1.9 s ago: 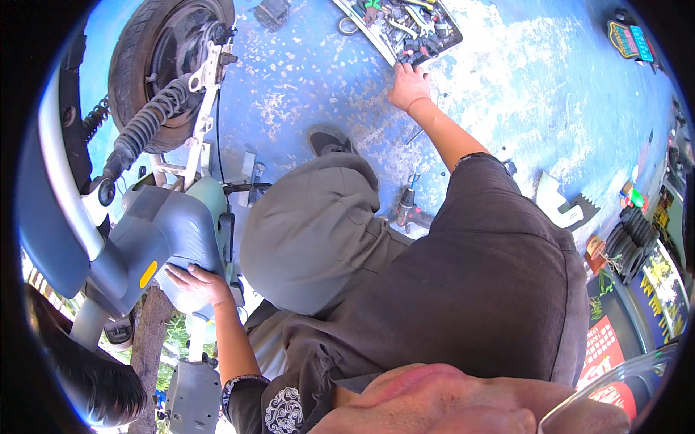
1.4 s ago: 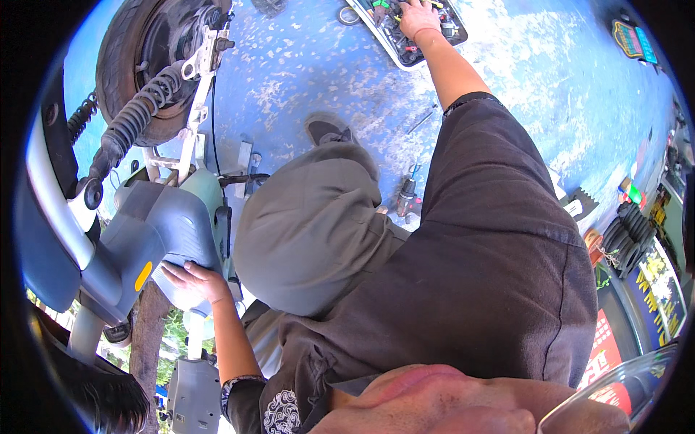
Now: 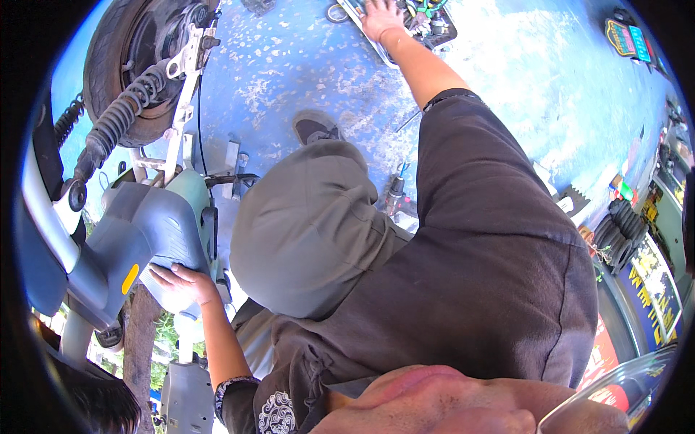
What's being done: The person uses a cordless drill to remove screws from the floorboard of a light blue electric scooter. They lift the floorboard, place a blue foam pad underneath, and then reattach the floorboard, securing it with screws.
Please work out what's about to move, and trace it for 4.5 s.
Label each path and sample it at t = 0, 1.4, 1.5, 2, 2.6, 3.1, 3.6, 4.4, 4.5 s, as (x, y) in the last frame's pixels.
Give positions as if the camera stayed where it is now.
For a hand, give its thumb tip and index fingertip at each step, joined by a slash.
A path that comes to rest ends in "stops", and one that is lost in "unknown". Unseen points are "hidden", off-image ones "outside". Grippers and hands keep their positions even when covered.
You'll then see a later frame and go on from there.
right hand: (363, 14)/(370, 3) (387, 2)/(388, 2) (387, 4)/outside (397, 48)/(391, 35) (423, 34)/(425, 26) (407, 43)/(419, 34) (354, 46)/(366, 24) (381, 61)/(381, 50) (373, 57)/(371, 49)

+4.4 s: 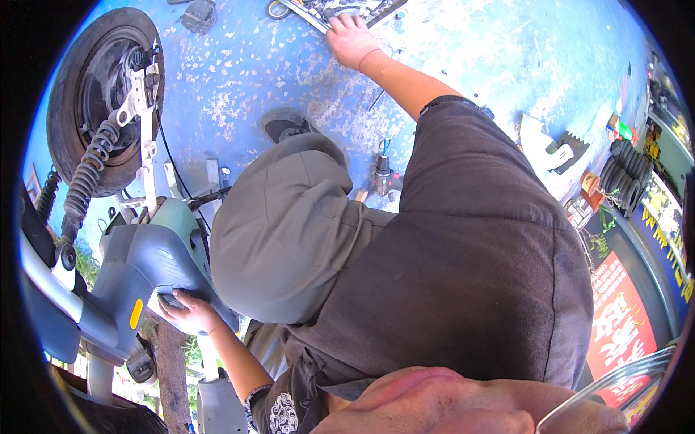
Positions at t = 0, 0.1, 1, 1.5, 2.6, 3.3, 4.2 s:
green-handled pliers: hidden hidden hidden outside hidden outside (325, 4)
left hand: (172, 292)/(158, 296) (176, 301)/(167, 300) (80, 73)/outside (215, 106)/(220, 86) (192, 171)/(184, 150) (204, 319)/(199, 313) (191, 307)/(180, 313)
right hand: (336, 43)/(334, 33) (326, 42)/(322, 35) (282, 64)/(274, 56) (285, 38)/(276, 33) outside (313, 16)/outside outside

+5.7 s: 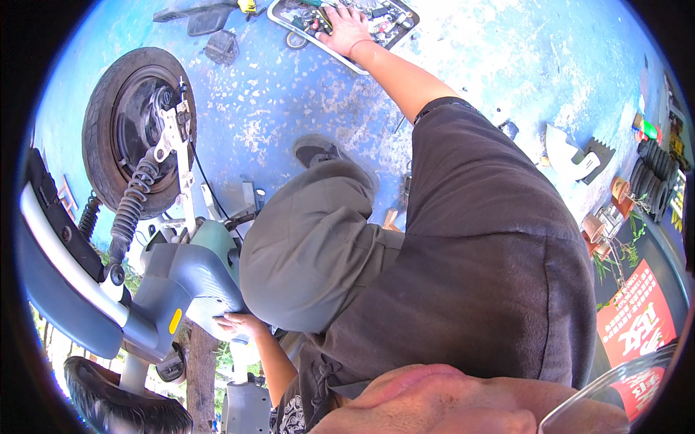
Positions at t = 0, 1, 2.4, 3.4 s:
green-handled pliers: (316, 5) (347, 36) stops
right hand: (318, 32)/(326, 6) (383, 35)/(367, 15) (363, 33)/(366, 12) (372, 56)/(378, 40)

